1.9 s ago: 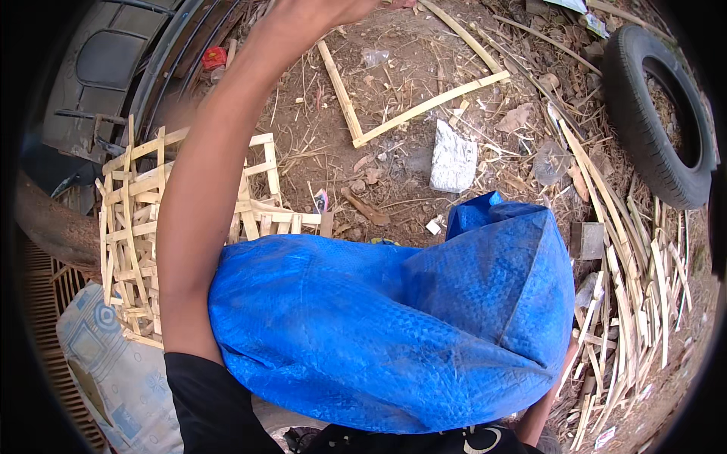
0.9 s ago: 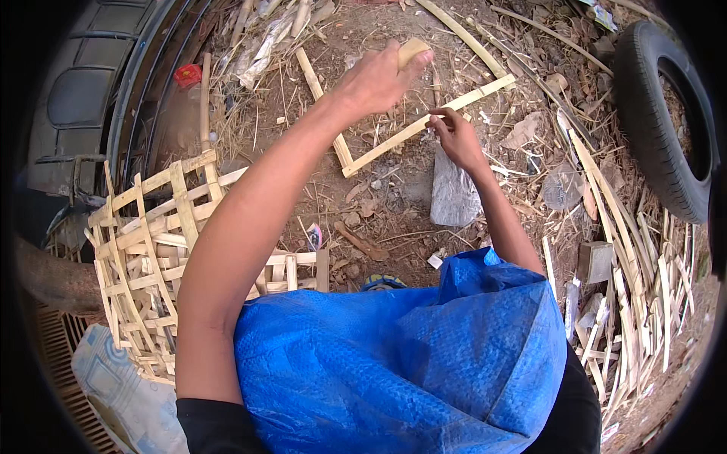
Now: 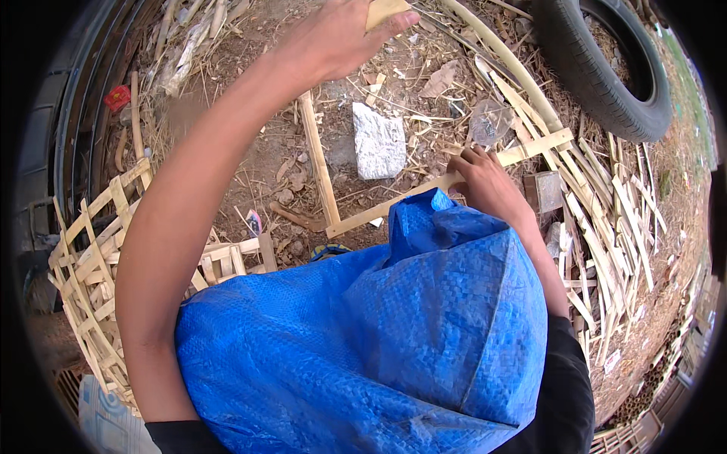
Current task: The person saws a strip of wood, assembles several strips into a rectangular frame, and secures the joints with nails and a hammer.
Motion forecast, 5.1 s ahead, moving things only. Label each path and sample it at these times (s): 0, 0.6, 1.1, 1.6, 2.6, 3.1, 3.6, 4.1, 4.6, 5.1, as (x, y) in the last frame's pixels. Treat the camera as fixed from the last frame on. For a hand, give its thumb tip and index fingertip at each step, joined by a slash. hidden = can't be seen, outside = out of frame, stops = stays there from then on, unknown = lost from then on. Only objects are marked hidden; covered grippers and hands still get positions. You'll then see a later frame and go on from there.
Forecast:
wide flat bamboo strip: (384, 10) (438, 59) (429, 53) (273, 112) (378, 95) (388, 89) (342, 115) (540, 125) (475, 154) (466, 151)
U-shaped bamboo frame: (445, 182) (459, 202) (476, 187) (478, 180) stops
left hand: (409, 15)/(361, 3) (465, 81)/(416, 58) (455, 73)/(409, 45) (443, 101)/(410, 72) (385, 108)/(366, 93) (398, 98)/(379, 85) (453, 133)/(439, 114) (550, 141)/(521, 105) (364, 113)/(338, 104) (395, 159)/(394, 127)
right hand: (454, 185)/(453, 172) (481, 207)/(483, 191) (499, 192)/(503, 177) (477, 185)/(487, 164) unknown

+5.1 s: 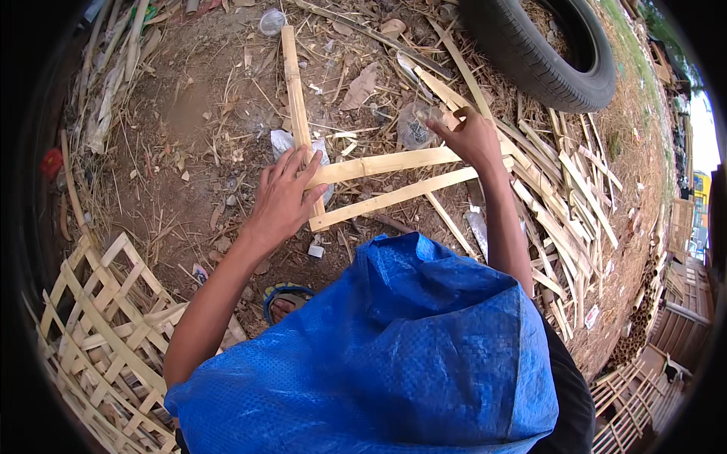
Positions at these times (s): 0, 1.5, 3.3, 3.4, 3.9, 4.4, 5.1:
wide flat bamboo strip: (395, 162) (392, 170) (394, 172) (396, 171) (355, 176) (341, 197) (360, 186)
U-shaped bamboo frame: (411, 191) (407, 216) (414, 230) (412, 231) (384, 235) (398, 257) (345, 267)
grey-brown square block: (491, 187) (491, 187) (491, 187) (491, 187) (492, 179) (481, 161) (446, 139)
left hand: (321, 189)/(314, 154) (308, 203)/(290, 149) (281, 189)/(288, 217) (278, 188)/(282, 219) (229, 211)/(243, 219) (189, 242)/(207, 243) (226, 216)/(241, 224)
right hand: (442, 121)/(461, 123) (506, 142)/(508, 150) (507, 194)/(504, 175) (511, 197)/(508, 175) (485, 201)/(509, 177) (476, 178)/(495, 180) (489, 140)/(481, 145)

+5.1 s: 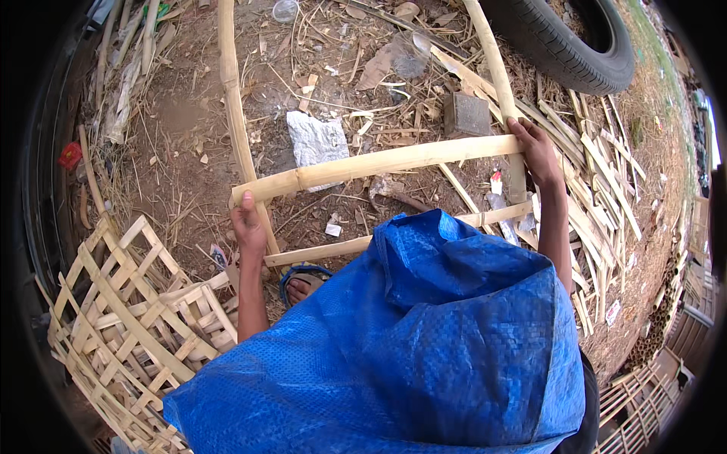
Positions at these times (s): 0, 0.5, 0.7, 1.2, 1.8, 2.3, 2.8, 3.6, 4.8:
wide flat bamboo strip: (381, 162) (370, 135) (374, 136) (373, 134) (368, 133) (382, 125) (378, 131) (382, 133) (378, 137)
U-shaped bamboo frame: (363, 244) (390, 201) (393, 202) (414, 192) (394, 200) stops
white flat stone: (318, 148) (318, 148) (318, 148) (321, 145) (287, 163) stops
left hand: (246, 192)/(261, 202) (258, 165)/(270, 190) (269, 165)/(277, 186) (272, 164)/(281, 186) (279, 172)/(274, 181) (283, 182)/(267, 179) (278, 176)/(268, 162) (282, 174)/(267, 161) (284, 174)/(260, 165)
right hand: (511, 119)/(504, 125) (484, 100)/(496, 97) (481, 95)/(496, 86) (323, 196)/(348, 146) (364, 168)/(367, 150) (490, 98)/(499, 97) (489, 105)/(498, 106) stops

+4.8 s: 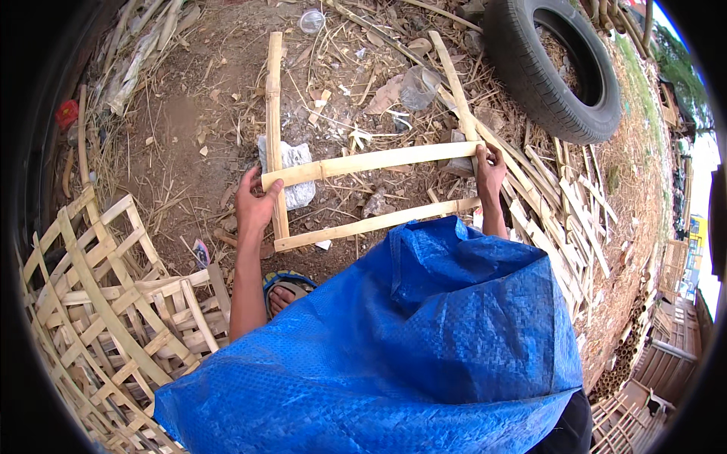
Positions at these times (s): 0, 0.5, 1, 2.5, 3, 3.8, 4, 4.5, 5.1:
left hand: (280, 181)/(257, 167) (280, 181)/(257, 166) (284, 182)/(261, 165) (287, 179)/(269, 178) (286, 181)/(271, 172) (282, 184)/(277, 175) stops
right hand: (480, 146)/(486, 145) (465, 99)/(471, 90) (420, 99)/(419, 90) (311, 158)/(310, 152) (289, 172)/(288, 167) (283, 175)/(281, 168) (290, 172)/(298, 159) (436, 234)/(446, 233) (464, 213)/(469, 217)

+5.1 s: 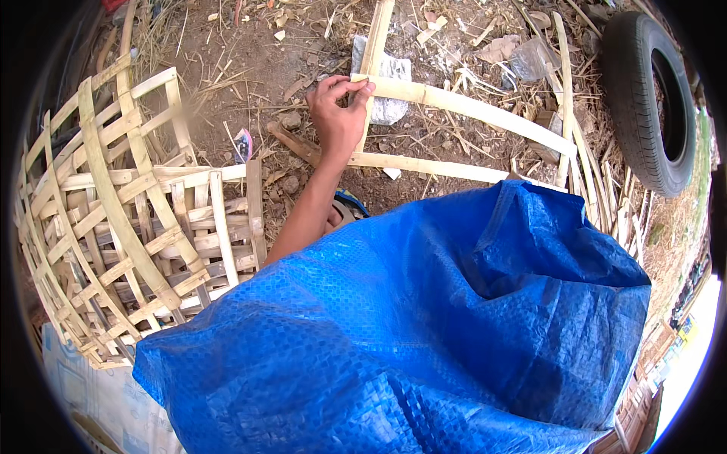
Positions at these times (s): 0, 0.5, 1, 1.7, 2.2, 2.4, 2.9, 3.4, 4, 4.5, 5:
claw hammer: hidden (413, 89) (416, 94) (407, 100) (405, 98) (403, 96) (403, 95) (409, 98) (417, 98) (411, 102) (424, 103)
left hand: (370, 91)/(362, 86) (373, 89)/(364, 85) (373, 89)/(364, 83) (371, 89)/(364, 85) (371, 88)/(363, 85) (373, 89)/(364, 85) (374, 89)/(365, 84) (375, 87)/(359, 77) (373, 90)/(355, 78) (373, 88)/(356, 76) (391, 97)/(356, 78)
right hand: (550, 199)/(549, 204) (433, 116)/(435, 128) (433, 122)/(433, 136) (427, 128)/(426, 145) (425, 127)/(428, 140) (426, 124)/(431, 135) (424, 124)/(429, 134) (431, 125)/(430, 140) (435, 126)/(433, 141) (429, 131)/(427, 148) (436, 137)/(423, 152)

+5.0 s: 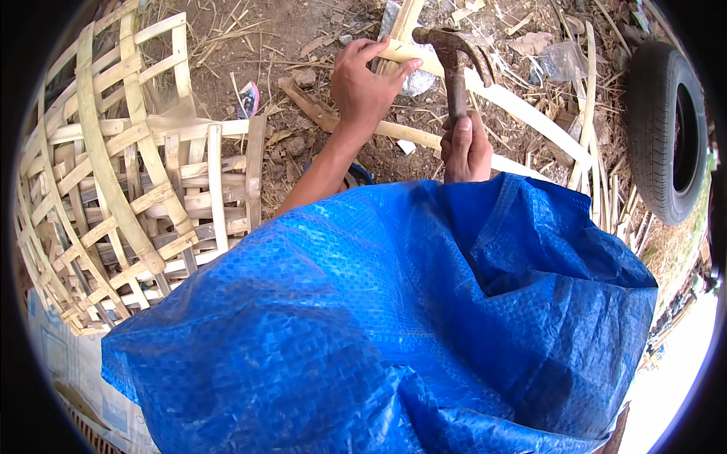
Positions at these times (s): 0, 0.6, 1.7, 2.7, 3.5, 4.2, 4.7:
claw hammer: (454, 79) (436, 79) (486, 85) (511, 75) (511, 75) (442, 75) (443, 78)
left hand: (418, 68)/(384, 42) (415, 68)/(383, 46) (415, 68)/(386, 46) (488, 152)/(474, 74) (488, 161)/(473, 74) (473, 126)/(476, 76) (477, 131)/(480, 77)
right hand: (462, 116)/(445, 129) (449, 112)/(441, 125) (476, 106)/(477, 124) (505, 97)/(511, 98) (506, 93)/(511, 97) (454, 107)/(451, 124) (446, 111)/(446, 123)

